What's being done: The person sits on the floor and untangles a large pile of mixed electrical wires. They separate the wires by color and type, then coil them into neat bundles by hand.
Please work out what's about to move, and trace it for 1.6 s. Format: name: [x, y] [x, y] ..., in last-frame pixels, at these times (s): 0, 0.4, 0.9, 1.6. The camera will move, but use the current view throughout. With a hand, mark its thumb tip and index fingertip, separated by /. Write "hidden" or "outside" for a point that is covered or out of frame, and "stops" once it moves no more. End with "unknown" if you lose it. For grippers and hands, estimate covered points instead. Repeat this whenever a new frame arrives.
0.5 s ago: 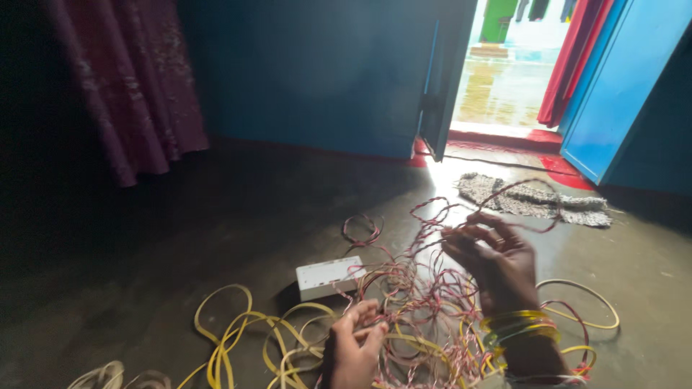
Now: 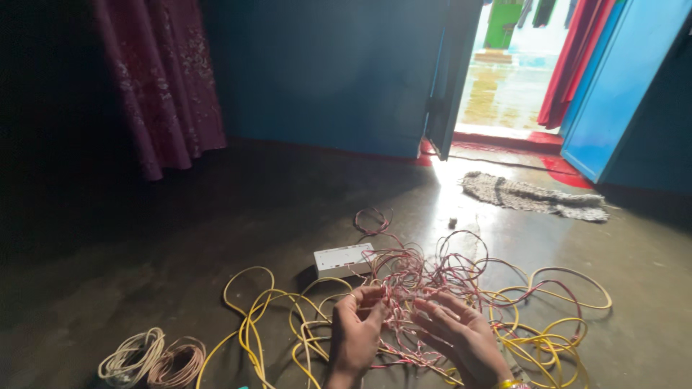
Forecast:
tangled red and white twisted wire: [411, 297] [397, 301] [376, 279] [385, 247]
grey-white socket box: hidden hidden [487, 350] [393, 114]
left hand: [384, 301]/[386, 293] [348, 280]/[347, 271] [336, 267]/[334, 262] [372, 276]/[350, 258]
right hand: [437, 308]/[430, 295] [465, 306]/[458, 290] [419, 318]/[421, 306] [361, 139]/[359, 135]

